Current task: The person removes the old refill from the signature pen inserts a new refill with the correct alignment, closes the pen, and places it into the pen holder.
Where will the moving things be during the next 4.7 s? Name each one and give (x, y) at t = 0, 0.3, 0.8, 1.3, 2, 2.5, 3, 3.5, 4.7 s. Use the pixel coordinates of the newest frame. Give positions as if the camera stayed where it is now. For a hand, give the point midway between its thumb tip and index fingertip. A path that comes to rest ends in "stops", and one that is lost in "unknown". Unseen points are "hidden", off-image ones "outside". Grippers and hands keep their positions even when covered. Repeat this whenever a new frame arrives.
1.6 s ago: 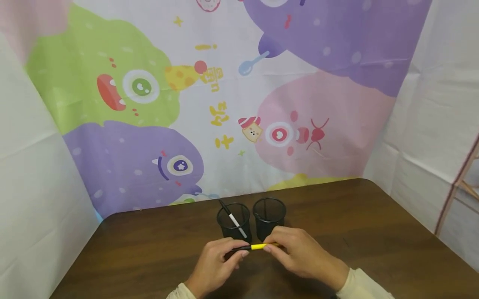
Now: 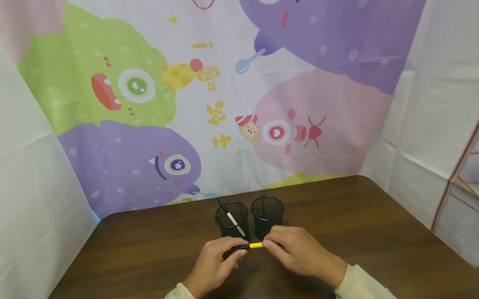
yellow pen barrel: (257, 245) (259, 245) (261, 245) (263, 245) (263, 244) (260, 244) (260, 241) (262, 239) (266, 234)
black pen grip section: (239, 248) (238, 248) (237, 251) (238, 250) (237, 250) (235, 250) (233, 250) (231, 248) (228, 247)
left hand: (245, 243) (245, 244) (245, 246) (245, 247) (243, 248) (242, 247) (240, 246) (239, 244) (235, 243)
right hand: (260, 242) (259, 242) (259, 242) (260, 244) (259, 242) (260, 240) (260, 237) (262, 235) (267, 229)

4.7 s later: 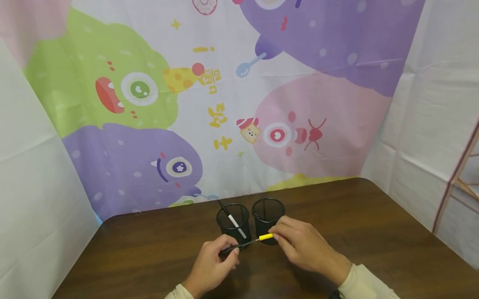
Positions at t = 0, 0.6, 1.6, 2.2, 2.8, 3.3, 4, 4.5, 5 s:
yellow pen barrel: (267, 236) (269, 233) (269, 241) (272, 252) (274, 259) (275, 260) (276, 264) stops
right hand: (268, 231) (270, 228) (270, 238) (273, 248) (273, 255) (277, 257) (279, 257) (277, 257) (271, 247)

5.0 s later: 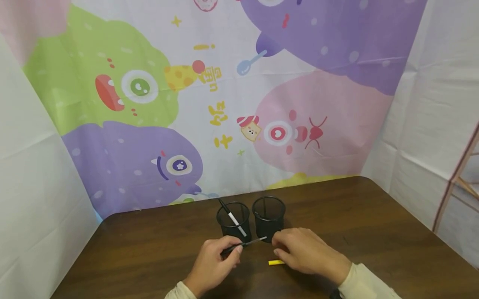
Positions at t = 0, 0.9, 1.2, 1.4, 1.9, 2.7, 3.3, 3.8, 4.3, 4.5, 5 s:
black pen grip section: (231, 248) (232, 248) (233, 248) (233, 248) (234, 248) (238, 251) (239, 252) stops
thin translucent pen refill: (255, 241) (256, 242) (257, 241) (257, 242) (259, 243) (259, 246) (258, 248) stops
left hand: (240, 243) (241, 242) (242, 242) (242, 243) (243, 244) (247, 246) (248, 246) (250, 245) stops
right hand: (271, 246) (265, 236) (266, 234) (266, 234) (264, 237) (262, 242) (261, 244) (259, 246) stops

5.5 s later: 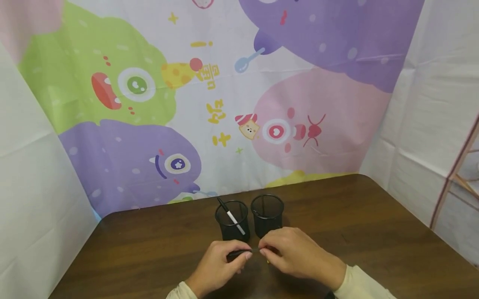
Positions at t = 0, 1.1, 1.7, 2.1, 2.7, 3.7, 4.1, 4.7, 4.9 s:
black pen grip section: (239, 252) (234, 250) (234, 250) (234, 250) (232, 249) (229, 248) stops
left hand: (249, 247) (245, 243) (245, 244) (245, 244) (243, 243) stops

